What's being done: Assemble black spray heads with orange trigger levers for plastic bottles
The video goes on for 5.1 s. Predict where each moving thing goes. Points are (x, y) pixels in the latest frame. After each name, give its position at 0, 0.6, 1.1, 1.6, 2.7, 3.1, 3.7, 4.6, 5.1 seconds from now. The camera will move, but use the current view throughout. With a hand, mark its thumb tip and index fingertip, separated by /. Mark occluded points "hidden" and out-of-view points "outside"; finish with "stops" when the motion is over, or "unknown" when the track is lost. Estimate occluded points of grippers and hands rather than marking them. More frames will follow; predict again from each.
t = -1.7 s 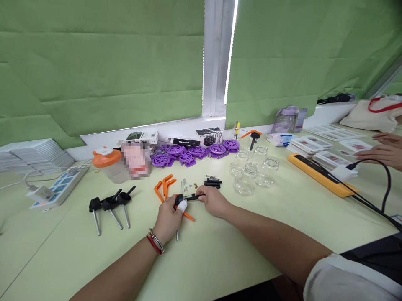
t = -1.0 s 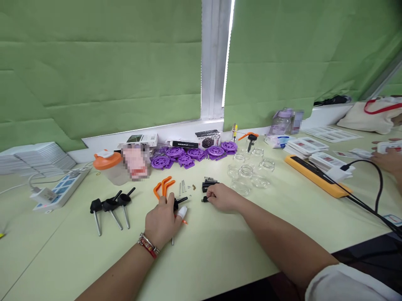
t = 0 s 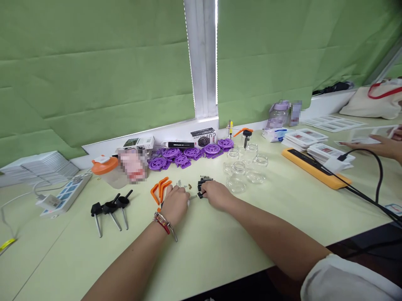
black spray head with dip tube: (176, 233) (176, 233) (176, 233) (176, 233) (176, 233) (176, 233) (167, 206) (171, 211) (174, 222)
orange trigger lever: hidden (181, 211) (181, 211) (181, 211) (181, 211) (181, 211) (177, 213) (173, 215) (171, 216)
small metal spring: (193, 197) (197, 178) hidden hidden (203, 175) (204, 175) hidden hidden hidden
left hand: (184, 198)/(186, 204) (189, 181)/(190, 185) (199, 174)/(200, 179) (199, 175)/(201, 179) (197, 174)/(200, 174) (197, 176)/(202, 175) (171, 205)/(163, 209) (169, 216)/(175, 207) (169, 226)/(182, 219)
right hand: (205, 194)/(204, 195) (211, 184)/(202, 178) (212, 186)/(205, 173) (212, 186)/(203, 176) (212, 186)/(207, 170) (212, 186)/(206, 171) (205, 189)/(193, 178) (181, 208)/(183, 212) (179, 198)/(183, 199)

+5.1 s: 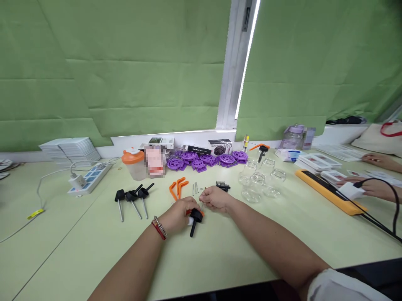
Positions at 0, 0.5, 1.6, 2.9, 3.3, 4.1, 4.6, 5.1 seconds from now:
black spray head with dip tube: (196, 217) (189, 209) (205, 184) (192, 185) (151, 184) (146, 190) stops
orange trigger lever: (189, 212) (183, 209) (165, 190) hidden (169, 189) stops
left hand: (189, 220)/(202, 216) (186, 215)/(191, 208) (168, 189)/(167, 190) (183, 197)/(185, 197) (152, 193)/(154, 194) (150, 191)/(137, 190) (146, 192)/(128, 189) (146, 194)/(134, 189)
right hand: (199, 196)/(203, 198) (190, 194)/(191, 197) (206, 192)/(208, 194) (202, 201)/(201, 201) (202, 204)/(201, 206) stops

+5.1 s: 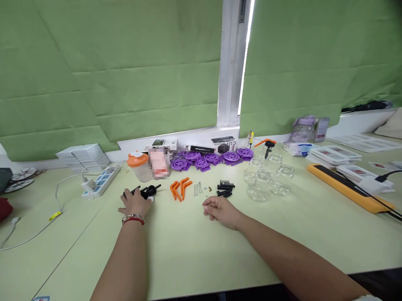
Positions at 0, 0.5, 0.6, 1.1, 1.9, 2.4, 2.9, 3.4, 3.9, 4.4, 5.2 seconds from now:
black spray head with dip tube: (151, 191) (151, 191) (151, 191) (151, 191) (151, 191) (151, 191) (151, 191) (151, 191) (154, 192) (166, 184) (202, 197)
black spray head with dip tube: (141, 193) (133, 198) stops
left hand: (151, 195)/(140, 191) (166, 218)/(156, 196) (171, 238)/(164, 209) unknown
right hand: (204, 207)/(203, 208) (230, 218)/(230, 198) (241, 227)/(240, 201) unknown

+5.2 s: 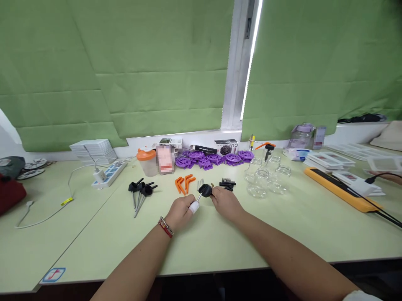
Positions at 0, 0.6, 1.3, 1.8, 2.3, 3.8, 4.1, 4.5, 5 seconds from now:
black spray head with dip tube: (205, 191) (202, 199) (198, 204) (194, 203) (194, 202) (197, 198) stops
left hand: (197, 202)/(194, 208) (203, 206)/(205, 190) (201, 206)/(201, 204) (197, 208)/(197, 203) (197, 208)/(196, 203) (201, 202)/(199, 198) stops
right hand: (212, 196)/(211, 197) (205, 209)/(203, 214) (215, 206)/(214, 204) (219, 185)/(215, 185) (214, 186)/(212, 187) (223, 191)/(222, 191) stops

